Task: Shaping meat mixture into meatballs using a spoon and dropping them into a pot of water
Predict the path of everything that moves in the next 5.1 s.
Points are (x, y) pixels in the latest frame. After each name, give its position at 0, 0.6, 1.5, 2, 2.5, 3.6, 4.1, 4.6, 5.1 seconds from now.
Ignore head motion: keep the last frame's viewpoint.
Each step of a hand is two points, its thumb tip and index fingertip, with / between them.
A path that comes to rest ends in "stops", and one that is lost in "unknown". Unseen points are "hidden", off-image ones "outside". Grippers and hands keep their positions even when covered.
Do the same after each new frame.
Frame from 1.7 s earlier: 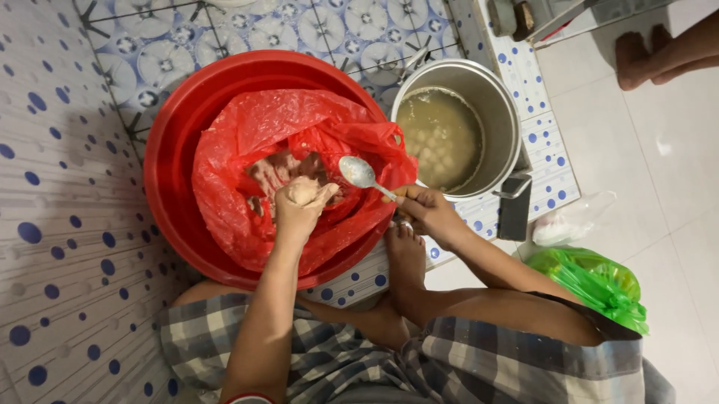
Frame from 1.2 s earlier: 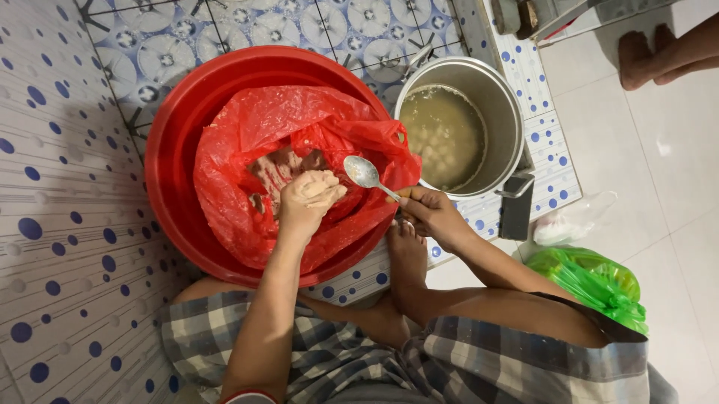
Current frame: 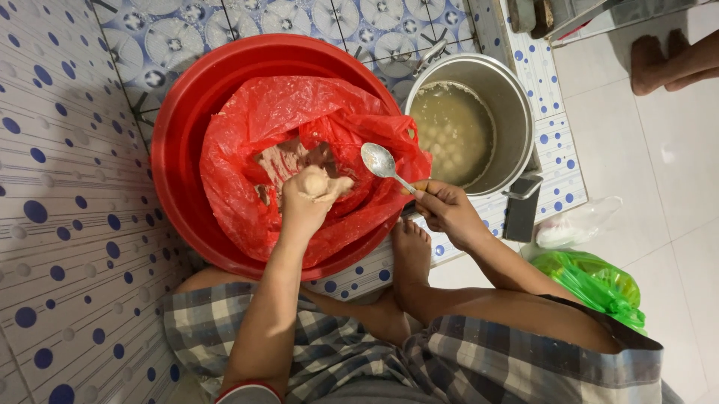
metal spoon: (390, 171) (390, 171) (375, 169) (350, 177) (355, 198) (450, 110) (356, 187) (354, 189) (357, 194)
handful of meat paste: (313, 184) (319, 182) (324, 183) (323, 191) (315, 198) (307, 182) (314, 181) (305, 195) (326, 201)
left hand: (339, 186)/(331, 185) (345, 187)/(337, 174) (358, 190)/(345, 173) (354, 179)/(346, 192) (333, 191)/(335, 187) (329, 177)/(318, 190) (329, 181)/(317, 161) (304, 173)/(311, 173) (326, 156)/(322, 186)
right hand: (419, 192)/(409, 190) (419, 192)/(409, 191) (408, 191)/(400, 181) (387, 198)/(377, 188) (385, 207)/(380, 207) (468, 140)/(463, 130) (389, 207)/(375, 194) (387, 207)/(375, 196) (398, 212)/(386, 196)

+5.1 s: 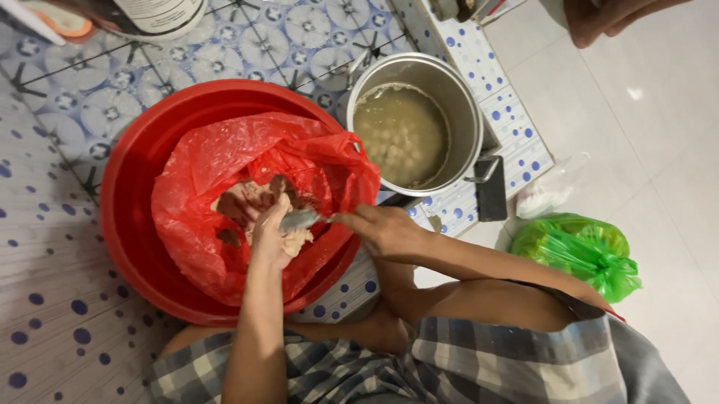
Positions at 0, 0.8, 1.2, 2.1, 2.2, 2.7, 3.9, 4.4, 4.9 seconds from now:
metal spoon: (313, 219) (318, 214) (317, 208) (308, 225) (304, 226) (309, 207) (308, 213) (299, 205) (290, 234)
handful of meat paste: (289, 231) (286, 224) (284, 222) (279, 220) (281, 216) (284, 220) (266, 215) (277, 215) (275, 210)
left hand: (278, 188)/(282, 218) (256, 182)/(270, 209) (259, 194)/(275, 182) (246, 195)/(263, 211) (247, 187)/(274, 193) (274, 191)/(284, 192) (234, 191)/(241, 201) (250, 190)/(265, 198) (251, 194)/(261, 202)
right hand: (357, 227)/(342, 214) (350, 221)/(338, 222) (347, 223)/(335, 218) (346, 237)/(328, 228) (347, 234)/(329, 222) (355, 222)/(337, 210) (340, 229)/(324, 219) (344, 223)/(323, 206) (342, 236)/(321, 230)

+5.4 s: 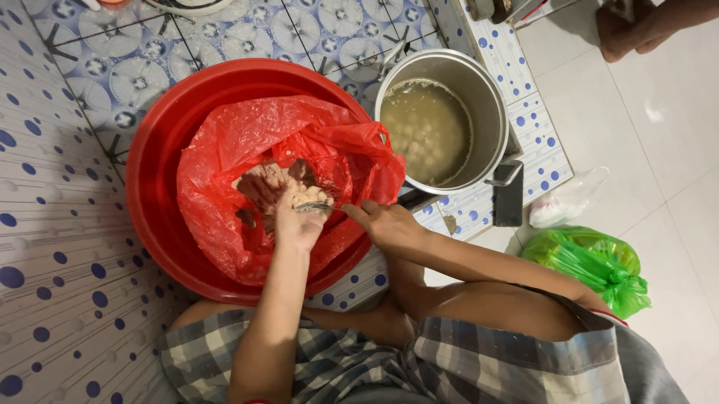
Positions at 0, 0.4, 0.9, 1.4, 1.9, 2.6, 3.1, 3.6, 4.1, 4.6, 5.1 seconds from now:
metal spoon: (326, 208) (344, 186) (351, 190) stops
handful of meat paste: (308, 200) (265, 195) (290, 196) (289, 199) (290, 199) (290, 199) (292, 200) (297, 203) (298, 196) (297, 200) (292, 203)
left hand: (286, 181)/(299, 190) (256, 166)/(252, 187) (311, 195)/(307, 197) (312, 196)/(305, 196) (306, 186)/(307, 190) (313, 190)/(309, 202) (321, 199)/(306, 200) (294, 188)/(302, 216) (320, 195)/(312, 185) (319, 196)/(318, 198) (317, 198)/(306, 207)
right hand: (369, 216)/(346, 201) (379, 206)/(363, 192) (380, 205)/(367, 197) (380, 205)/(368, 197) (380, 205)/(368, 197) (381, 205)/(370, 198) (381, 205)/(370, 198) (381, 204)/(370, 197) (382, 205)/(370, 198) (388, 202)/(375, 195) (382, 204)/(370, 197)

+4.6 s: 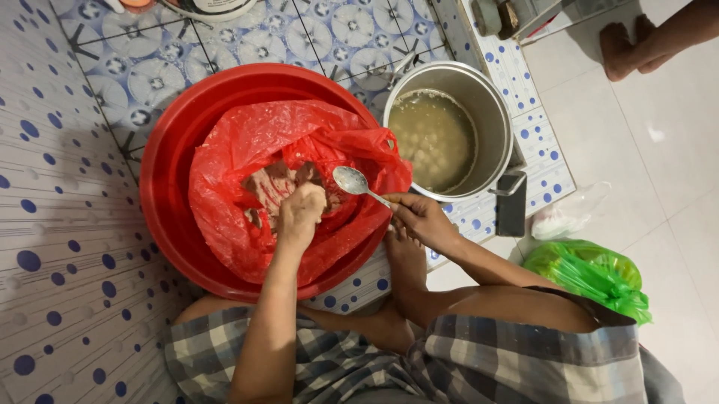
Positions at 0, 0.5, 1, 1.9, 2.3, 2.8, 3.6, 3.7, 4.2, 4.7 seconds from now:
metal spoon: (364, 190) (360, 191) (356, 181) (335, 205) (385, 160) (455, 151) (451, 152) (449, 151) (454, 154) (456, 153)
handful of meat paste: (308, 200) (303, 203) (306, 196) (303, 212) (299, 203) (298, 204) (290, 206) (287, 203) (279, 186) (274, 186)
small raw meatball: hidden (303, 200) (307, 200) (315, 201) (369, 148) hidden hidden hidden hidden hidden
left hand: (329, 197)/(328, 199) (327, 199)/(316, 207) (338, 199)/(323, 185) (317, 203)/(318, 210) (317, 198)/(313, 204) (316, 202)/(312, 206) (314, 213)/(298, 198) (311, 206)/(295, 186) (291, 185)/(287, 173) (290, 182)/(278, 176)
right hand: (396, 206)/(384, 199) (390, 208)/(379, 201) (389, 204)/(376, 190) (369, 217)/(356, 210) (407, 175)/(408, 188) (471, 168)/(465, 160) (467, 166)/(462, 160) (465, 166)/(459, 159) (475, 171)/(466, 165) (477, 172)/(471, 165)

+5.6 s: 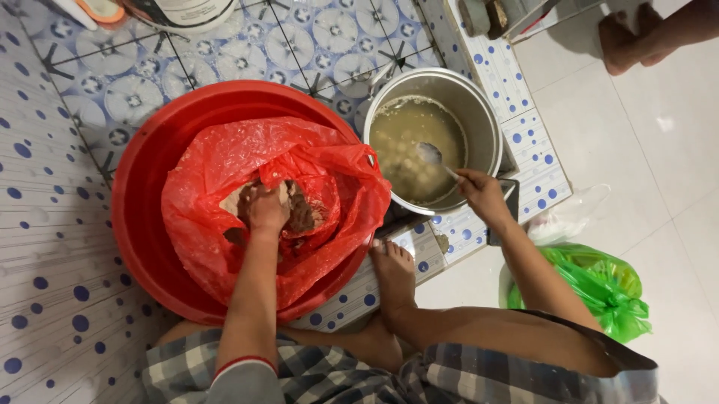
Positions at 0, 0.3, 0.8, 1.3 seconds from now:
metal spoon: (439, 162) (439, 146) (415, 152) (394, 176)
handful of meat paste: (266, 202) (269, 211) (254, 210) (273, 216)
left hand: (288, 204)/(277, 193) (288, 231)/(279, 210) (243, 195)/(235, 177) (278, 198)/(257, 197)
right hand: (462, 180)/(455, 173) (456, 169)/(449, 162) (437, 174)/(431, 173) (421, 197)/(416, 198)

